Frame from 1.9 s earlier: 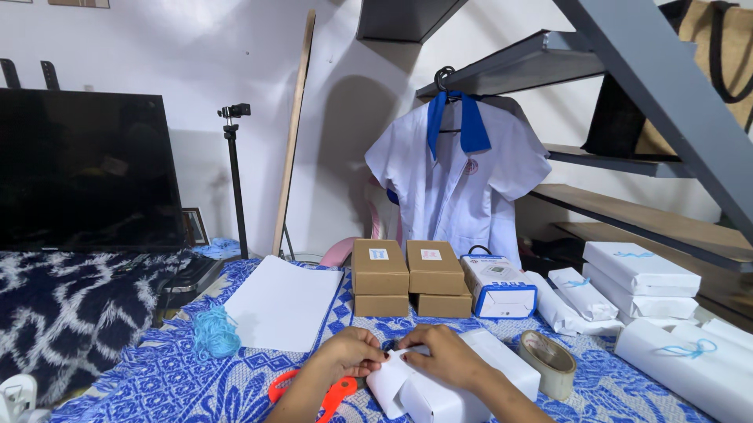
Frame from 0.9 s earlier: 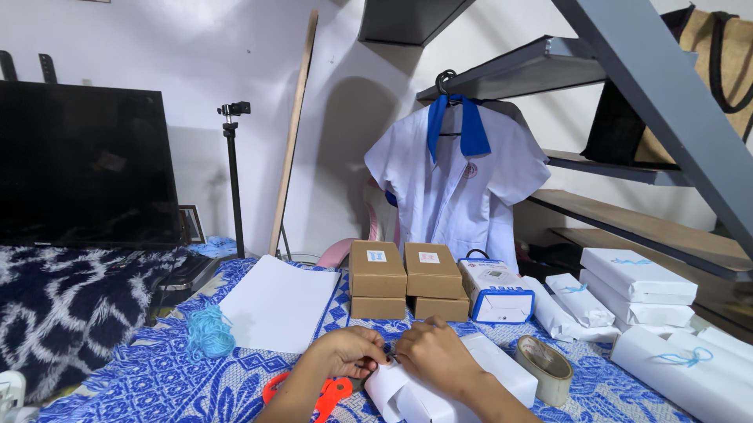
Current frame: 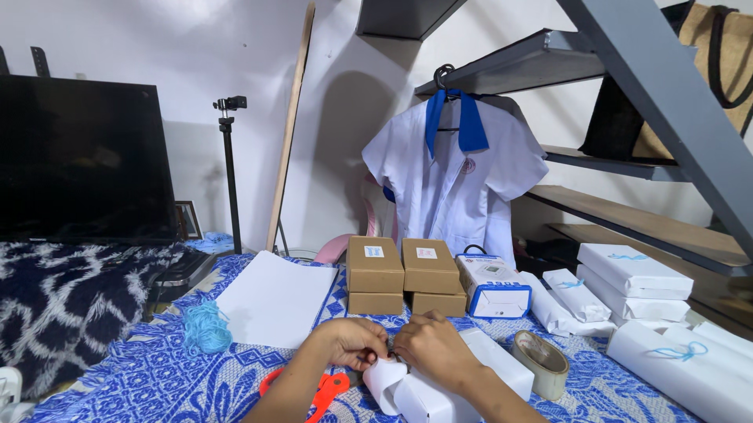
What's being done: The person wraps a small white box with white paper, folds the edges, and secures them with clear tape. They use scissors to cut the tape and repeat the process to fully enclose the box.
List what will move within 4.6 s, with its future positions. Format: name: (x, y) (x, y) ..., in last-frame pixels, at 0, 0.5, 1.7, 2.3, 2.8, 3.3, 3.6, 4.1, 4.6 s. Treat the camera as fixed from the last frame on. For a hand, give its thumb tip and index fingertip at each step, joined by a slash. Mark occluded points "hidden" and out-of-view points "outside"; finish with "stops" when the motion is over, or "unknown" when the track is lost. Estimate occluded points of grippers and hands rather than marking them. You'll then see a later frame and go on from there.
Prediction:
left hand: (388, 358)/(383, 349) (388, 355)/(380, 343) (391, 384)/(400, 373) (396, 380)/(406, 372) (392, 364)/(394, 353) (389, 368)/(393, 361) (387, 364)/(389, 348) (382, 353)/(379, 353) (384, 353)/(382, 353)
right hand: (399, 355)/(403, 354) (401, 355)/(403, 353) (406, 352)/(408, 351) (424, 349)/(421, 343) (414, 354)/(411, 350) (412, 353)/(409, 349) (411, 358)/(410, 353) (403, 352)/(406, 348) (403, 346)/(404, 346)

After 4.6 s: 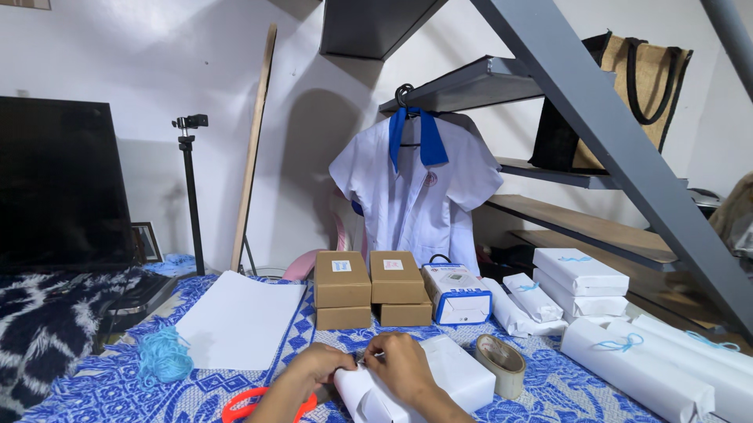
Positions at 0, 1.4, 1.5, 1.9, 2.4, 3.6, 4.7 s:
box wrapped in white paper: (421, 383) (434, 381) (435, 379) (414, 322) (401, 334) (398, 342) (404, 340)
left hand: (353, 366)/(352, 366) (366, 352)/(358, 339) (371, 342)/(364, 328) (409, 347)/(378, 293) (361, 351)/(379, 306) (423, 329)/(432, 296) (440, 308)/(455, 294)
right hand: (370, 359)/(371, 358) (382, 344)/(382, 343) (387, 333)/(387, 332) (449, 282)/(448, 282) (455, 321)/(455, 305) (429, 361)/(449, 305) (453, 346)/(449, 332)

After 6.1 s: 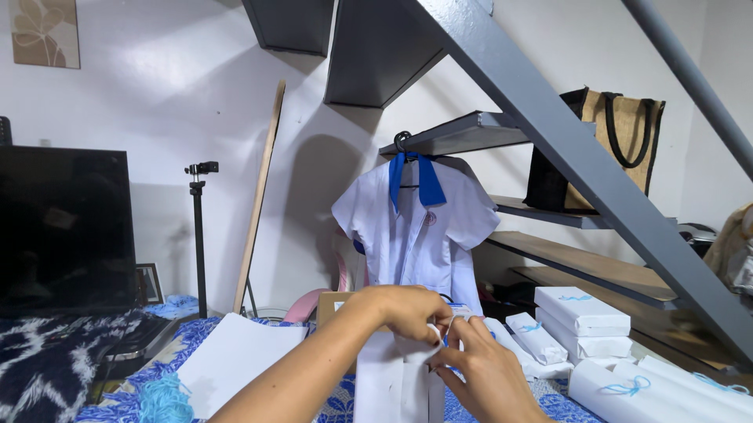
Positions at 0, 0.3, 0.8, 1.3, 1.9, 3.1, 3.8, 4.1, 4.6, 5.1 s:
left hand: (432, 346)/(434, 338) (422, 355)/(436, 341) (424, 366)/(465, 351) (429, 347)/(437, 337) (435, 352)/(441, 339) (408, 327)/(436, 324) (391, 386)/(399, 359) (384, 340)/(393, 334) (396, 356)/(409, 354) (399, 387)/(402, 374)
right hand: (440, 376)/(435, 362) (441, 375)/(436, 363) (441, 369)/(438, 355) (440, 372)/(436, 357) (445, 372)/(438, 358) (442, 375)/(453, 333) (402, 391)/(440, 344) (389, 394)/(437, 344) (405, 387)/(427, 344) (424, 381)/(420, 360)

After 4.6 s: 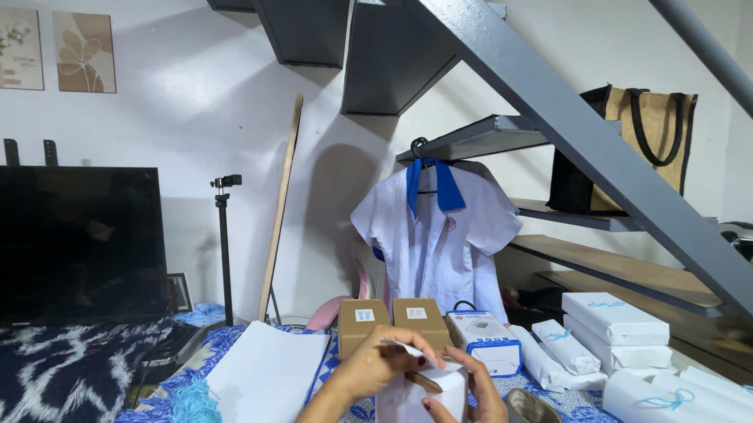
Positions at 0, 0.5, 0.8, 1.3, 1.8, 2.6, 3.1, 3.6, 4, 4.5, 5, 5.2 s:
box wrapped in white paper: (421, 391) (422, 383) (427, 382) (426, 384) (423, 404) (420, 405) (410, 420) outside outside outside outside (407, 421)
left hand: (417, 365)/(430, 363) (422, 397)/(424, 384) (401, 396)/(427, 388) (424, 392)/(405, 350) (423, 393)/(401, 394) (419, 395)/(413, 387) outside/(447, 421) outside outside outside (315, 409)/(306, 412) outside
right hand: (428, 398)/(449, 354) (448, 392)/(443, 370) (439, 389)/(446, 365) (439, 393)/(469, 342) (440, 396)/(450, 366) (442, 406)/(445, 385) outside/(470, 414) outside/(475, 415) outside (472, 419)/(470, 397) outside outside

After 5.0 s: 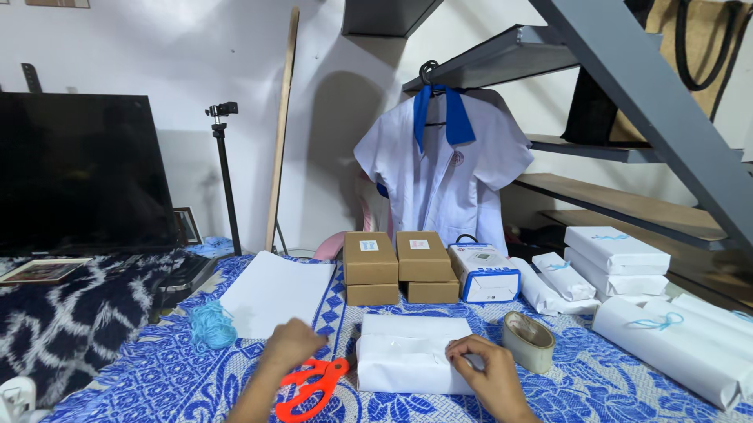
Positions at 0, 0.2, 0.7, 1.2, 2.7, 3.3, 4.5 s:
left hand: (327, 341)/(318, 343) (328, 367)/(329, 357) (333, 362)/(327, 360) (334, 330)/(331, 330) (420, 350)/(422, 317) (421, 333)/(416, 329) (423, 340)/(416, 323)
right hand: (456, 359)/(451, 356) (454, 358)/(450, 355) (455, 357)/(452, 356) (460, 356)/(451, 348) (439, 357)/(434, 346) (442, 369)/(437, 348) (439, 366)/(435, 344)

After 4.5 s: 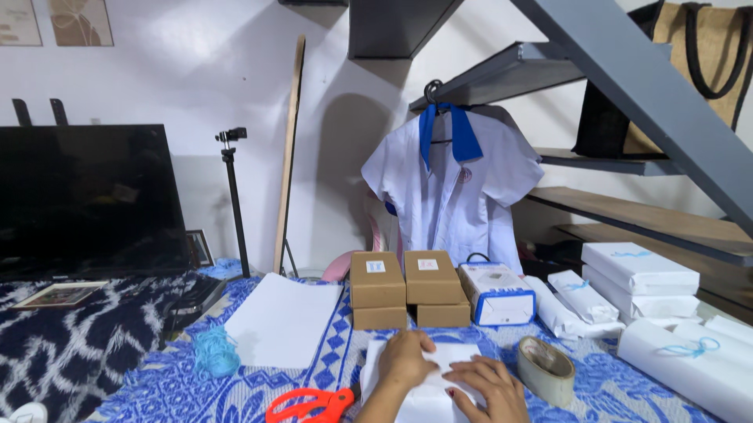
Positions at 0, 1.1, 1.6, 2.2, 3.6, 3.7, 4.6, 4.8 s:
box wrapped in white paper: (424, 382) (429, 372) stops
orange-handled scissors: (313, 407) (326, 420) (328, 415) (329, 421) (318, 411) stops
left hand: (435, 366)/(427, 349) (341, 383)/(343, 377) (346, 391)/(337, 370) (332, 380)/(329, 384) (449, 376)/(450, 374) (447, 377)/(448, 374) (440, 376)/(446, 377) (430, 369)/(440, 366)
right hand: (453, 396)/(448, 371) (467, 390)/(460, 361) (469, 389)/(465, 354) (465, 392)/(462, 356) (455, 387)/(446, 385) (455, 387)/(447, 384) (451, 394)/(451, 393) (455, 386)/(451, 384)

